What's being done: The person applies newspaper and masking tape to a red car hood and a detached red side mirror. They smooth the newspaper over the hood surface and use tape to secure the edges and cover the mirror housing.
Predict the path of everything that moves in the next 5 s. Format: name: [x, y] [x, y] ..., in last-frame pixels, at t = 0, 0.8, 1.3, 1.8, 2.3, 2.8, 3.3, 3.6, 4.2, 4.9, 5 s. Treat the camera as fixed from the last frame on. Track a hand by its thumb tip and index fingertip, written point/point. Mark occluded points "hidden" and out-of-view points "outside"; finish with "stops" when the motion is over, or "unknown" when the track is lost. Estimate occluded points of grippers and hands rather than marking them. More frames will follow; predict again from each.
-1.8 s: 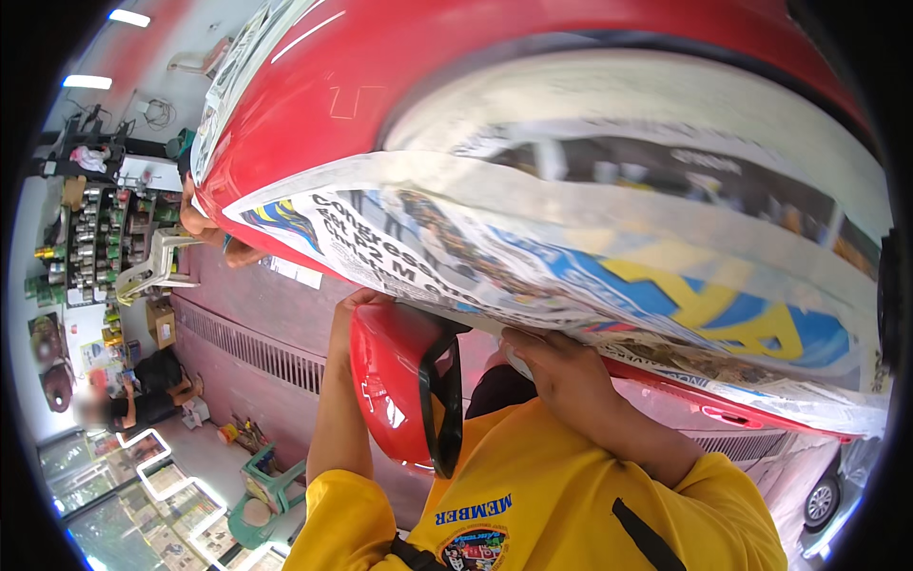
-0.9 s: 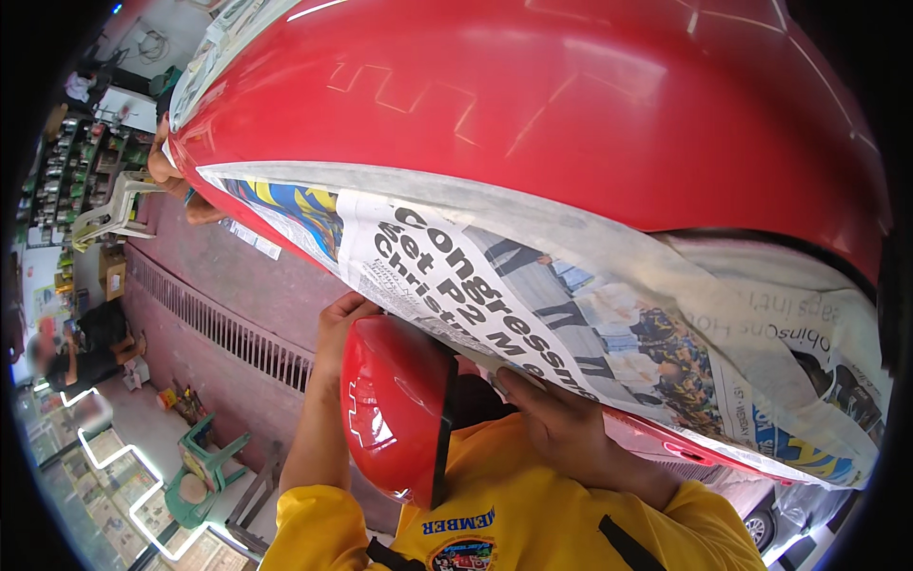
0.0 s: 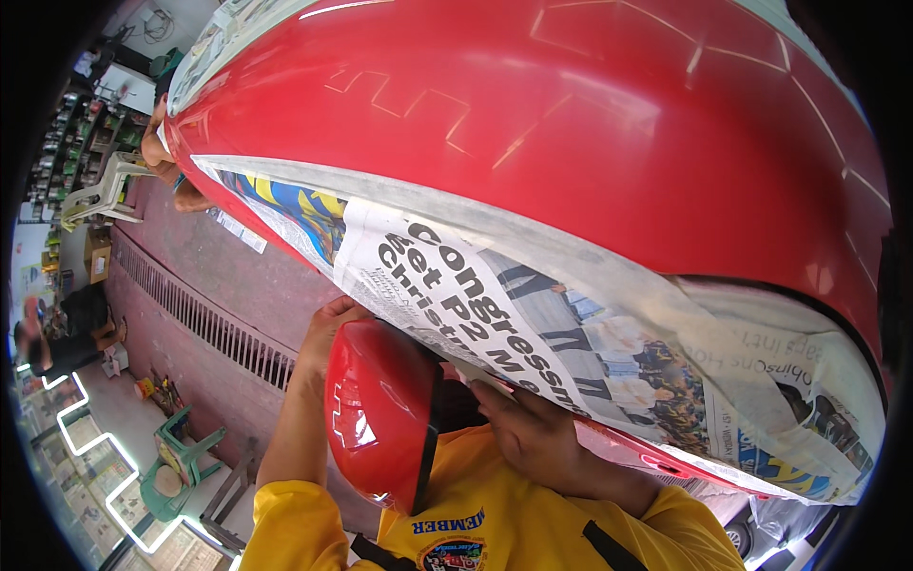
left hand: [367, 304]/[371, 302] [370, 302]/[374, 300] [370, 299]/[373, 300] [371, 310]/[383, 297] [372, 329]/[369, 308] [377, 339]/[379, 316] [369, 343]/[379, 320] [363, 338]/[377, 324] [370, 347]/[376, 319] [370, 331]/[392, 317] [366, 326]/[383, 314]
right hand: [487, 414]/[473, 388] [502, 412]/[489, 387] [507, 405]/[489, 383] [510, 405]/[491, 384] [512, 401]/[492, 381] [512, 414]/[494, 390] [520, 407]/[489, 369] [509, 402]/[495, 369] [519, 404]/[501, 380] [505, 378]/[489, 355] [509, 382]/[493, 359]

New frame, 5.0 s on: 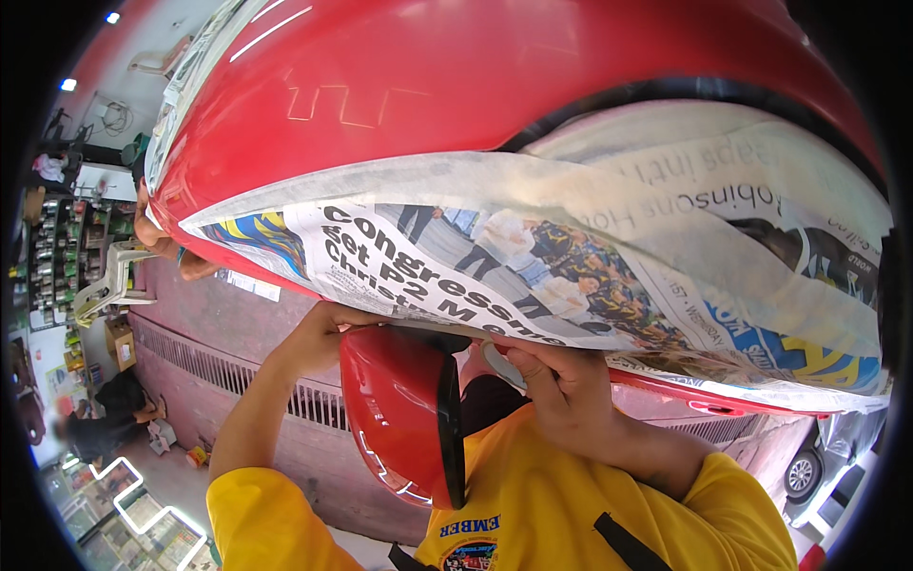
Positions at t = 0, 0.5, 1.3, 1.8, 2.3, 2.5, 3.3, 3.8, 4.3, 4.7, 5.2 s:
roll of masking tape: [502, 363] [492, 361] [516, 365] [503, 369] [527, 367] [527, 370] [541, 392] [545, 398] [585, 430] [612, 434] [585, 429]
left hand: [376, 337]/[391, 322] [341, 329]/[367, 318] [349, 329]/[376, 325] [350, 330]/[365, 324] [363, 325]/[381, 318] [364, 323]/[380, 316] [359, 331]/[382, 331] [383, 335]/[391, 322] [388, 338]/[392, 325] [390, 335]/[390, 322] [392, 349]/[390, 336]
right hand: [514, 354]/[492, 334] [516, 357]/[488, 344] [535, 365]/[511, 349] [534, 368]/[510, 358] [543, 369]/[525, 356] [548, 381]/[531, 363] [548, 383]/[535, 371] [535, 417]/[528, 398] [595, 436]/[587, 416] [611, 445]/[602, 432] [582, 446]/[577, 430]

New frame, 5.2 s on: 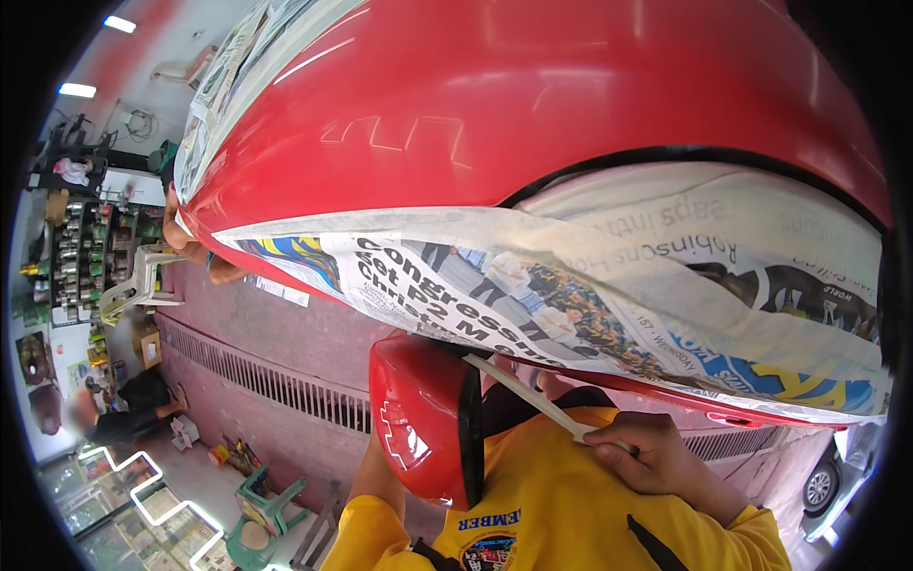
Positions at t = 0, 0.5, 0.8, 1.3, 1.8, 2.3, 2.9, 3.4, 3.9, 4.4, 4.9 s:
roll of masking tape: [599, 440] [613, 416] [647, 454] [705, 474] [656, 431] [582, 406] [534, 364] [537, 373] [539, 377] [540, 381] [536, 385]
left hand: [419, 358]/[417, 346] [340, 373]/[330, 360] [457, 435]/[451, 401] [574, 450]/[599, 448] [508, 475]/[502, 441] [376, 333]/[368, 326] [389, 317]/[390, 313] [398, 317]/[399, 313] [394, 344]/[392, 327] [401, 344]/[400, 327] [402, 345]/[409, 328]
right hand: [596, 456]/[592, 441] [587, 431]/[592, 398] [631, 472]/[650, 463] [721, 498]/[760, 442] [666, 449]/[684, 405] [581, 402]/[572, 384] [526, 382]/[519, 362] [532, 394]/[525, 373] [537, 389]/[534, 370] [545, 389]/[539, 365] [553, 402]/[534, 371]

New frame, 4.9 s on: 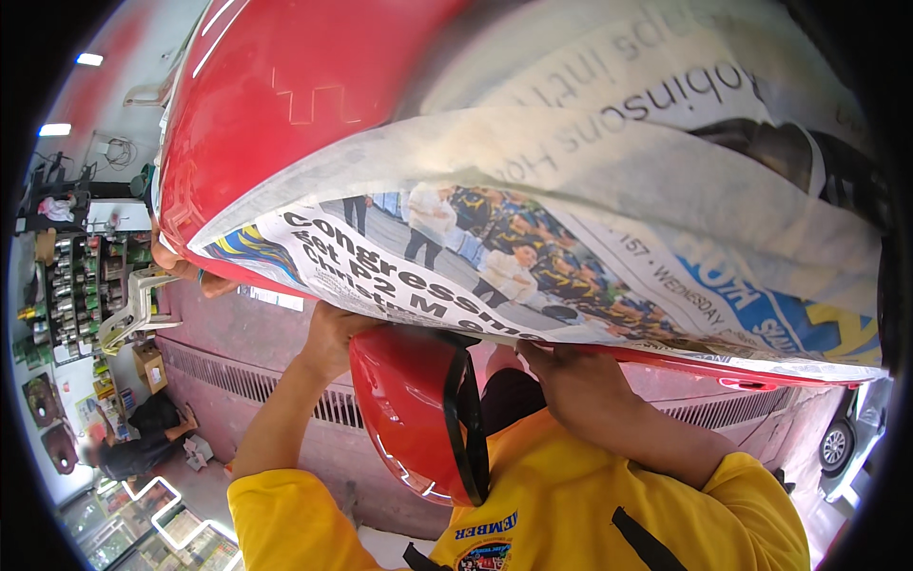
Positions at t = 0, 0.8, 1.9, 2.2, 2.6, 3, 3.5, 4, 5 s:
roll of masking tape: [531, 363] [534, 369] [535, 370] [543, 377] [542, 377] [541, 379] [541, 378] [539, 381] hidden
left hand: [385, 334]/[390, 315] [385, 341]/[399, 317] [391, 363]/[395, 325] [392, 358]/[402, 325] [390, 350]/[406, 318] [386, 356]/[399, 324] [409, 372]/[407, 335] [393, 357]/[407, 324] [387, 370]/[390, 313]
right hand: [551, 379]/[527, 347] [541, 373]/[529, 352] [536, 368]/[522, 343] [543, 370]/[528, 340] [543, 372]/[527, 346] [539, 371]/[526, 346] [539, 373]/[524, 344] [538, 375]/[526, 347] [548, 379]/[518, 343]

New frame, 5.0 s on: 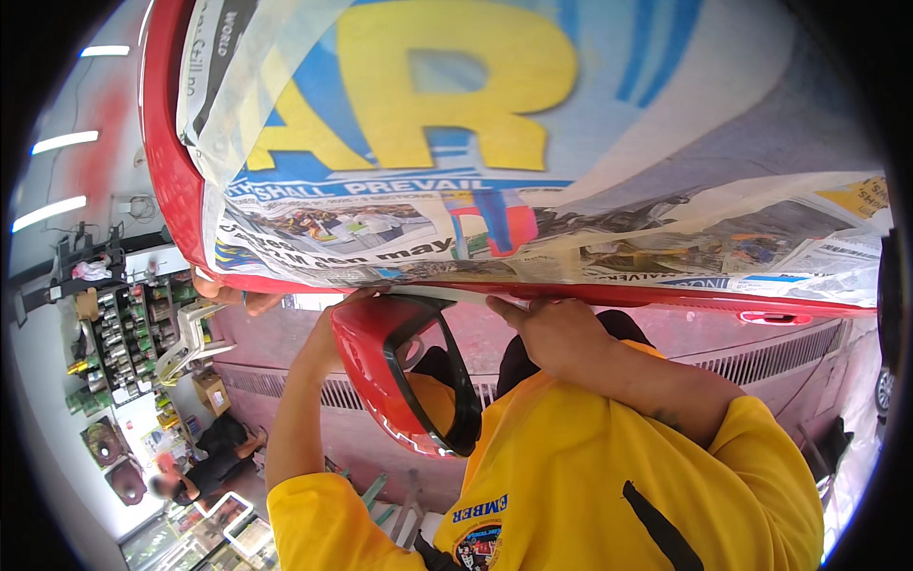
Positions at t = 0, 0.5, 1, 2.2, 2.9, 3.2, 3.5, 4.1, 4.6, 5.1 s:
left hand: [383, 342]/[380, 290] [384, 336]/[380, 290] [385, 345]/[380, 285] [406, 294]/[389, 291] [402, 303]/[407, 287] [432, 308]/[429, 291] [449, 324]/[451, 293] [377, 336]/[394, 303] [282, 346]/[304, 298] [322, 346]/[342, 307]
right hand: [532, 331]/[497, 299] [533, 328]/[500, 292] [532, 331]/[501, 298] [533, 333]/[492, 299] [527, 336]/[488, 300] [532, 335]/[493, 298] [528, 335]/[490, 299] [484, 324]/[474, 300] [480, 321]/[483, 305] [492, 313]/[487, 298]

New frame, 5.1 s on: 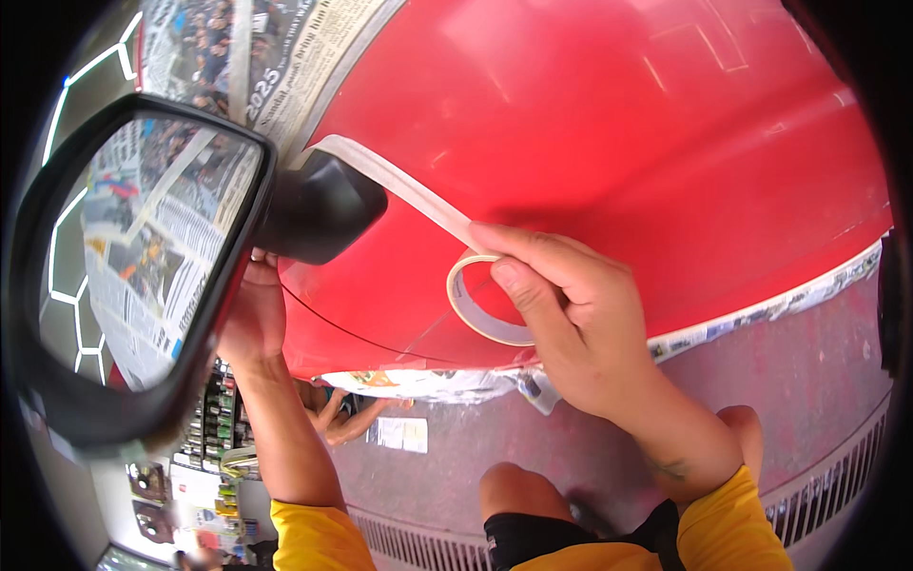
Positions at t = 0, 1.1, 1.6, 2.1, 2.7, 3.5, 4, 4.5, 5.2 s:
roll of masking tape: [494, 298] [460, 306] hidden hidden hidden hidden hidden hidden hidden
left hand: [185, 281]/[218, 221] [301, 227]/[347, 140] [283, 218]/[332, 146] [277, 219]/[344, 160] [308, 248]/[368, 188] [330, 263]/[395, 202] [310, 234]/[362, 158] [297, 260]/[357, 192] [297, 241]/[362, 177]
right hand: [502, 271]/[481, 234] [436, 343]/[432, 280] [434, 343]/[421, 286] [435, 341]/[421, 284] [427, 335]/[414, 277] [428, 368]/[416, 289] [418, 372]/[410, 286] [428, 381]/[428, 287] [413, 360]/[398, 286]

